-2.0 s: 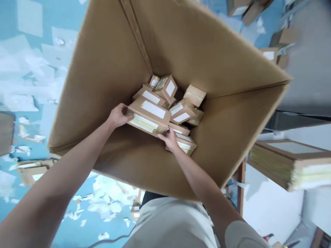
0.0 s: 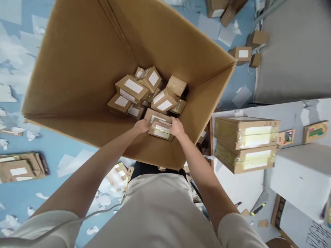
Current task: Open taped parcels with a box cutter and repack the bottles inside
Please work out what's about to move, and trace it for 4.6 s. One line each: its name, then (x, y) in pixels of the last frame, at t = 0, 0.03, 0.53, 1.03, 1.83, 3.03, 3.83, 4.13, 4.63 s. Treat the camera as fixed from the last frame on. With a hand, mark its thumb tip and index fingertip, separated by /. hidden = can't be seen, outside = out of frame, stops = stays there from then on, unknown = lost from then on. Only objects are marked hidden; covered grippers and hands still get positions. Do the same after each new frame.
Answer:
long taped cardboard parcel: (161, 128) (161, 128) (160, 131) (160, 116) (253, 209) (241, 194) (238, 193) (237, 190) (241, 196)
right hand: (170, 128)/(171, 120) (169, 128)/(170, 121) (167, 134)/(174, 127) (177, 122)/(184, 112) outside/(278, 243) (250, 227)/(248, 216) (252, 219)/(240, 209) (246, 219)/(240, 209) (246, 222)/(246, 214)

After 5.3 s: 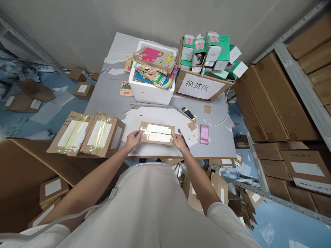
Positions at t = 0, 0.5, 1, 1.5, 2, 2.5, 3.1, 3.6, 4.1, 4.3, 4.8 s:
red and black box cutter: (183, 138) (183, 138) (183, 138) (183, 138) (183, 138) (183, 138) (183, 139) (188, 123) (158, 126) (156, 127) (185, 131)
left hand: (141, 131)/(142, 133) (142, 136)/(142, 138) (139, 137)/(140, 136) (144, 148)/(143, 142) (148, 139)/(143, 135) (148, 135)/(142, 132) (149, 136)/(136, 129) (154, 140)/(156, 136) stops
right hand: (173, 133)/(171, 136) (171, 139)/(171, 141) (173, 138)/(170, 138) (167, 150)/(168, 140) (172, 135)/(171, 138) (197, 138)/(200, 135) (185, 141)/(188, 135) (186, 128)/(186, 119) (161, 129)/(149, 127) (161, 130)/(150, 127) (192, 134)/(181, 131)

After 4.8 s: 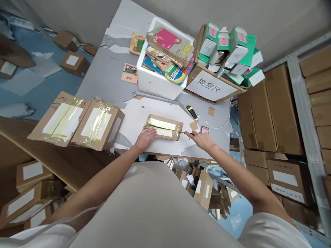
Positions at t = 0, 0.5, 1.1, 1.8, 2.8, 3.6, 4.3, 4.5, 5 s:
long taped cardboard parcel: (163, 128) (164, 126) (164, 127) (165, 128) (157, 128) stops
red and black box cutter: (192, 134) (190, 139) (187, 137) (182, 142) (170, 145) (182, 132) (182, 138) (179, 138) (176, 132)
left hand: (158, 136)/(158, 134) (162, 138)/(162, 115) (162, 137)/(161, 115) (163, 135)/(160, 115) (148, 140)/(146, 127) (147, 130)/(138, 118) (157, 141)/(156, 117) (157, 141)/(157, 117) (158, 139)/(155, 117)
right hand: (198, 138)/(187, 133) (190, 141)/(191, 131) (189, 139)/(188, 130) (185, 151)/(183, 140) (169, 144)/(172, 142) (179, 133)/(182, 129) (181, 144)/(184, 133) (179, 145)/(182, 133) (179, 146)/(178, 132)

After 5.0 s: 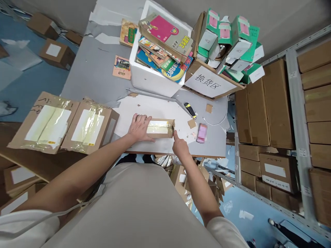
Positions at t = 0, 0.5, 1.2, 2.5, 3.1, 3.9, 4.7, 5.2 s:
long taped cardboard parcel: (157, 128) (157, 128) (158, 132) (159, 134) (158, 133) (160, 133) stops
red and black box cutter: (174, 132) (183, 145) (179, 133) (180, 132) (156, 132) (160, 135) (190, 146) (181, 141)
left hand: (156, 139)/(152, 117) (155, 139)/(151, 114) (144, 128)/(143, 127) (150, 144)/(151, 140) (149, 143)/(152, 140) (149, 143)/(152, 140) (155, 146)/(155, 137) (161, 143)/(161, 122)
right hand: (178, 146)/(177, 131) (182, 152)/(186, 141) (174, 133)/(177, 133) (177, 138)/(179, 134) (160, 136)/(147, 130) (162, 138)/(150, 132) (194, 153)/(193, 141) (186, 150)/(184, 138)

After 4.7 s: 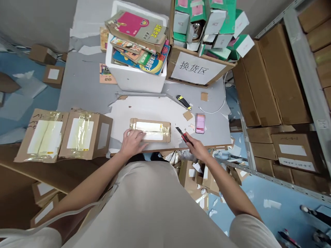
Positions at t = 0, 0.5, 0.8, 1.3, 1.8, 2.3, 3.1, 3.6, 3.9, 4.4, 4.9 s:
long taped cardboard parcel: (150, 131) (152, 129) (152, 129) (147, 120) (149, 129) (149, 129) (152, 120) stops
red and black box cutter: (184, 136) (174, 133) (175, 138) (177, 137) (166, 131) (163, 149) (178, 126) (177, 127) (172, 125) (173, 124) (175, 136)
left hand: (147, 142)/(146, 133) (154, 139)/(150, 118) (155, 140)/(150, 117) (155, 126)/(137, 112) (142, 133)/(137, 126) (143, 115)/(142, 109) (151, 130)/(145, 111) stops
right hand: (188, 143)/(186, 132) (180, 141)/(177, 130) (180, 143)/(175, 134) (177, 139)/(180, 129) (165, 130)/(166, 128) (164, 148)/(163, 146) (177, 128)/(177, 119) (177, 128)/(176, 119) (175, 134)/(174, 121) (176, 136)/(175, 124) (177, 145)/(178, 133)

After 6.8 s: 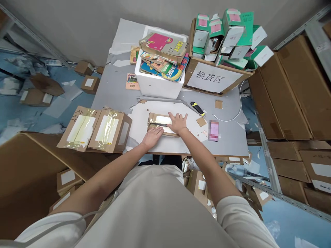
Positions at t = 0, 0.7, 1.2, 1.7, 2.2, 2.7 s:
left hand: (159, 135)/(164, 131) (160, 140)/(160, 120) (151, 131)/(153, 112) (166, 133)/(165, 132) (162, 137)/(156, 118) (155, 135)/(158, 109)
right hand: (168, 124)/(170, 113) (171, 125)/(167, 121) (175, 141)/(173, 143) (177, 131)/(177, 134) (188, 134)/(186, 128) (188, 134)/(186, 130)

